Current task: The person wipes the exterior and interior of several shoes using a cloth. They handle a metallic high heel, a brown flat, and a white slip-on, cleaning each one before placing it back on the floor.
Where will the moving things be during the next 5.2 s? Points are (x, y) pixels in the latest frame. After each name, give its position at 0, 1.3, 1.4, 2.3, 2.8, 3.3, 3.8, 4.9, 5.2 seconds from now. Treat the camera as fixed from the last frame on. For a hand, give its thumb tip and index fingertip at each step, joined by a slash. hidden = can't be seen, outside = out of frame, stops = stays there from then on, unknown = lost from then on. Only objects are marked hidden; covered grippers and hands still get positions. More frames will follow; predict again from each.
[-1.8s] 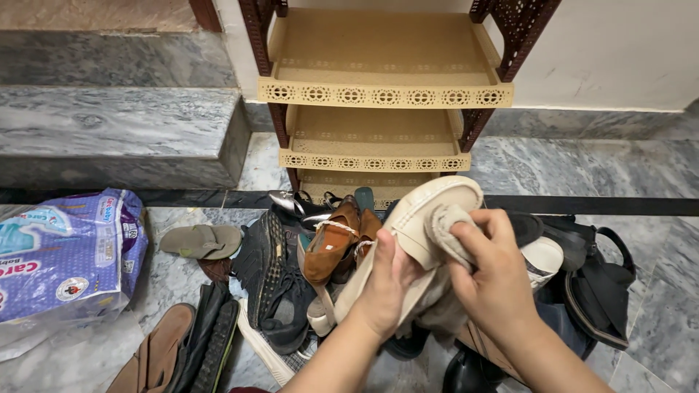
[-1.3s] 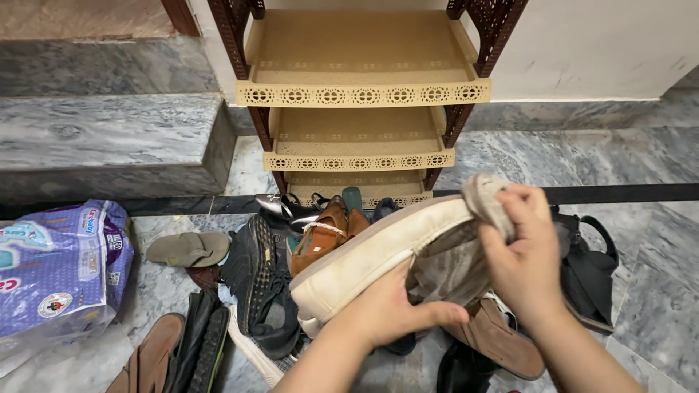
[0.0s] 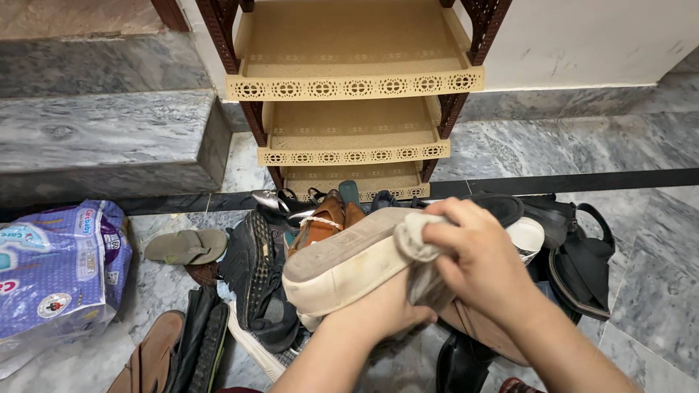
cream slip-on loafer: (358, 260) (357, 256) (361, 260) (348, 276) (355, 271) (351, 270) (341, 271) (363, 249) (363, 262)
grey cleaning cloth: (424, 253) (460, 258) (443, 267) (392, 291) (424, 280) (419, 293) (392, 281) (461, 248) (419, 256)
left hand: (431, 320)/(421, 235) (426, 296)/(410, 235) (422, 295)/(411, 229) (420, 279)/(410, 245) (409, 291)/(403, 235) (406, 295)/(402, 236) (407, 280)/(407, 233) (439, 309)/(426, 237) (429, 311)/(436, 253)
right hand: (438, 254)/(422, 240) (472, 220)/(468, 196) (437, 236)/(440, 213) (379, 297)/(381, 274) (408, 256)/(417, 244) (401, 259)/(409, 246) (381, 283)/(381, 263) (466, 222)/(466, 200) (415, 268)/(409, 238)

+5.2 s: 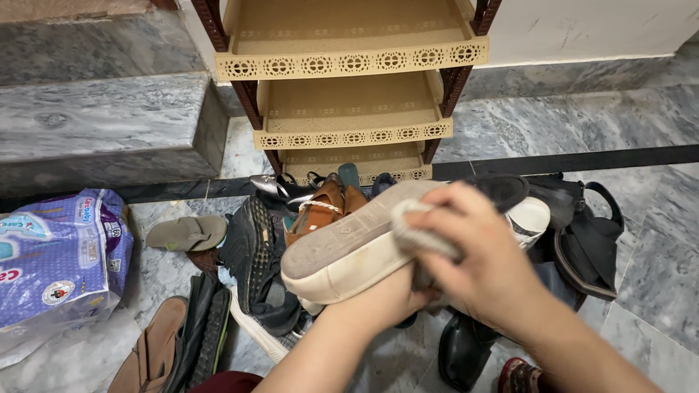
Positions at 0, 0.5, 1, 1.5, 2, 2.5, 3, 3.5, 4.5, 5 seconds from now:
cream slip-on loafer: (363, 246) (364, 244) (362, 242) (356, 248) (353, 248) (353, 235) (349, 264) (380, 245) (375, 228) (392, 234)
grey cleaning cloth: (421, 238) (384, 266) (434, 241) (393, 271) (380, 277) (485, 238) (399, 239) (486, 224) (441, 247) (447, 242)
left hand: (431, 294)/(438, 234) (438, 287)/(448, 242) (446, 309)/(438, 224) (431, 280)/(434, 242) (429, 279)/(436, 251) (449, 304)/(411, 197) (460, 342)/(437, 229) (458, 328)/(441, 231) (292, 218)/(387, 187) (349, 213)/(410, 197)
right hand: (416, 251)/(410, 220) (391, 290)/(373, 256) (435, 246)/(424, 215) (407, 294)/(387, 271) (386, 298)/(370, 278) (513, 187)/(515, 168) (403, 249)/(396, 226) (515, 174)/(514, 162) (454, 202)/(452, 188) (458, 193)/(454, 177)

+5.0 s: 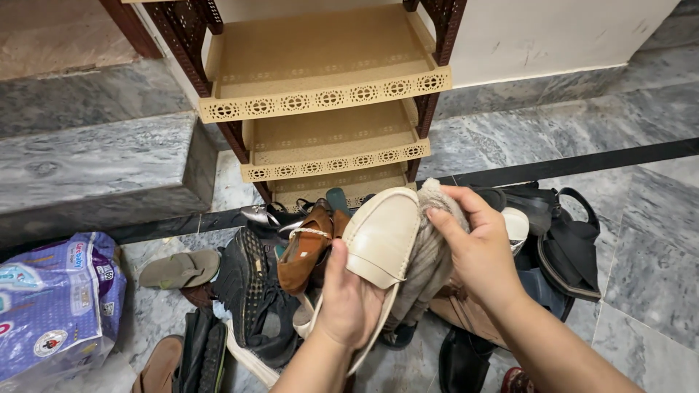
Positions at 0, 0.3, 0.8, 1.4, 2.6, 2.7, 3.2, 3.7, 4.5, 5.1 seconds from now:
cream slip-on loafer: (374, 253) (354, 244) (364, 250) (355, 261) (376, 247) (385, 250) (361, 249) (323, 227) (327, 229) (330, 224)
grey cleaning cloth: (426, 257) (403, 272) (417, 267) (420, 265) (449, 247) (458, 232) (417, 255) (372, 306) (377, 298) (381, 301)
left hand: (331, 237)/(388, 217) (279, 239)/(360, 207) (301, 234)/(378, 212) (352, 251)/(392, 231) (300, 235)/(380, 210) (313, 229)/(395, 211) (268, 238)/(370, 204) (215, 237)/(325, 191) (220, 233)/(331, 193) (221, 232)/(332, 190)
right hand: (431, 211)/(427, 195) (402, 232)/(400, 223) (423, 215)/(420, 204) (416, 223)/(427, 208) (481, 194)/(471, 184) (501, 180)/(483, 169) (417, 219)/(414, 197) (366, 292)/(362, 275) (377, 275)/(378, 259) (379, 283)/(375, 250)

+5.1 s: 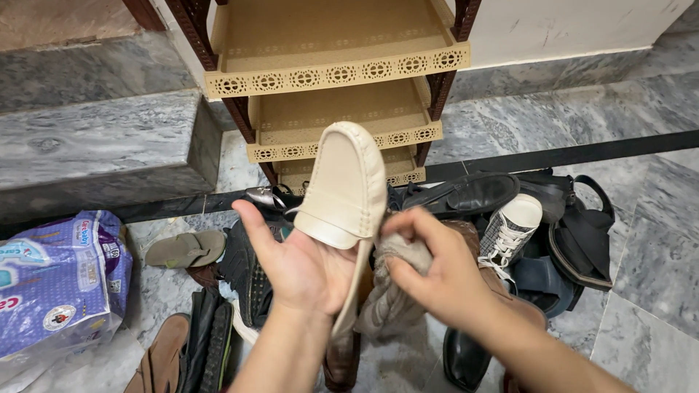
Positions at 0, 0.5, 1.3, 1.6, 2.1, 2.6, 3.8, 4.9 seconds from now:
cream slip-on loafer: (343, 205) (400, 203) (469, 158) (405, 180) (411, 203) (432, 223) (394, 211) (382, 224)
grey cleaning cloth: (393, 286) (415, 326) (444, 296) (439, 266) (439, 227) (466, 210) (437, 280) (398, 300)
left hand: (230, 209)/(345, 170) (269, 195)/(397, 163) (444, 244)/(432, 227) (386, 200)/(394, 207) (419, 221)/(413, 246) (454, 254)/(434, 281) (414, 227)/(424, 246) (367, 187)/(391, 203)
right hand: (392, 268)/(389, 234) (403, 307)/(379, 261) (446, 239)/(425, 216) (463, 211)/(458, 180) (434, 225)/(436, 200) (458, 195)/(458, 172) (422, 235)/(412, 218) (399, 279)/(394, 267)

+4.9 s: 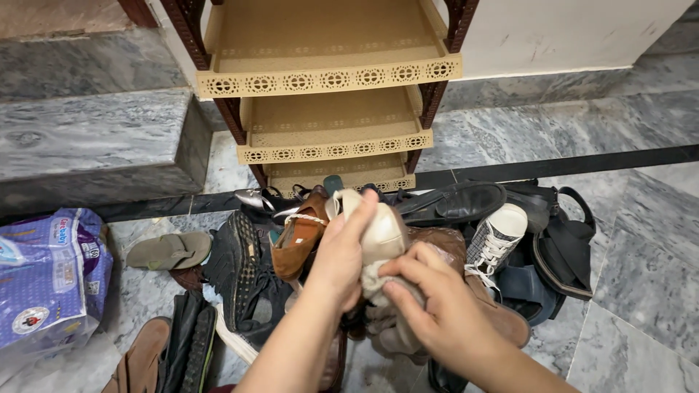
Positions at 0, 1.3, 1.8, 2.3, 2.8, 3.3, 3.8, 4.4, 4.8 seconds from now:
cream slip-on loafer: (376, 231) (353, 226) (352, 223) (346, 218) (360, 227) (382, 236) (347, 234) (363, 235) (317, 220)
grey cleaning cloth: (391, 308) (425, 278) (409, 290) (424, 293) (428, 298) (440, 300) (416, 289) (429, 265) (387, 241)
left hand: (362, 194)/(386, 210) (397, 221)/(415, 240) (340, 198)/(369, 207) (386, 217)/(405, 240) (407, 230)/(418, 252) (433, 253)/(439, 277) (380, 220)/(398, 242) (415, 232)/(426, 212) (357, 202)/(367, 186)
right hand: (392, 287)/(387, 275) (422, 232)/(423, 215) (408, 251)/(409, 238) (420, 248)/(425, 244) (430, 241)/(432, 244) (432, 232)/(432, 238) (413, 239)/(417, 236) (450, 231)/(424, 205) (409, 262)/(408, 243)

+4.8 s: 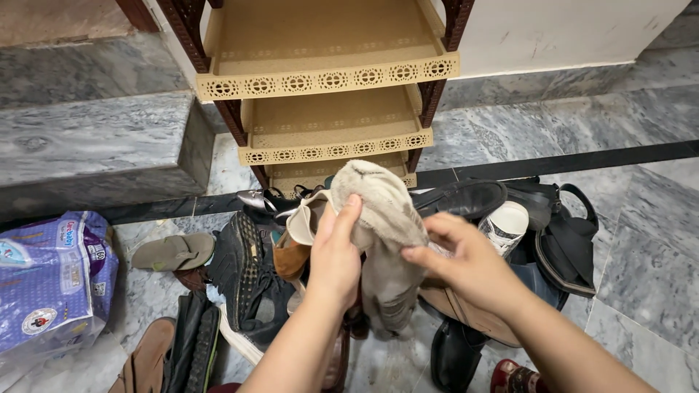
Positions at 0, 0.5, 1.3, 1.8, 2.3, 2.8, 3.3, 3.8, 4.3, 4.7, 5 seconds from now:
cream slip-on loafer: (315, 218) (352, 224) (339, 228) (355, 237) (358, 202) (380, 230) (351, 218) (345, 211) (342, 235) (374, 228) (359, 215)
grey cleaning cloth: (384, 238) (483, 257) (418, 243) (427, 249) (399, 261) (419, 239) (405, 261) (387, 271) (395, 264) (418, 252) (410, 260)
left hand: (353, 199)/(364, 184) (336, 204)/(361, 201) (381, 236)/(397, 207) (375, 236)/(398, 204) (312, 195)/(359, 174) (367, 201)/(394, 201) (320, 188)/(353, 188) (316, 180)/(343, 183) (341, 220)/(398, 209) (323, 213)/(394, 202) (374, 215)/(383, 206)
right hand: (407, 258)/(405, 240) (540, 171)/(489, 170) (412, 215)/(419, 193) (417, 204)/(427, 182) (395, 234)/(403, 209) (409, 218)/(430, 188) (398, 227)/(410, 201) (381, 251)/(386, 225) (396, 253)/(395, 223) (415, 223)/(418, 200) (412, 227)/(419, 207)

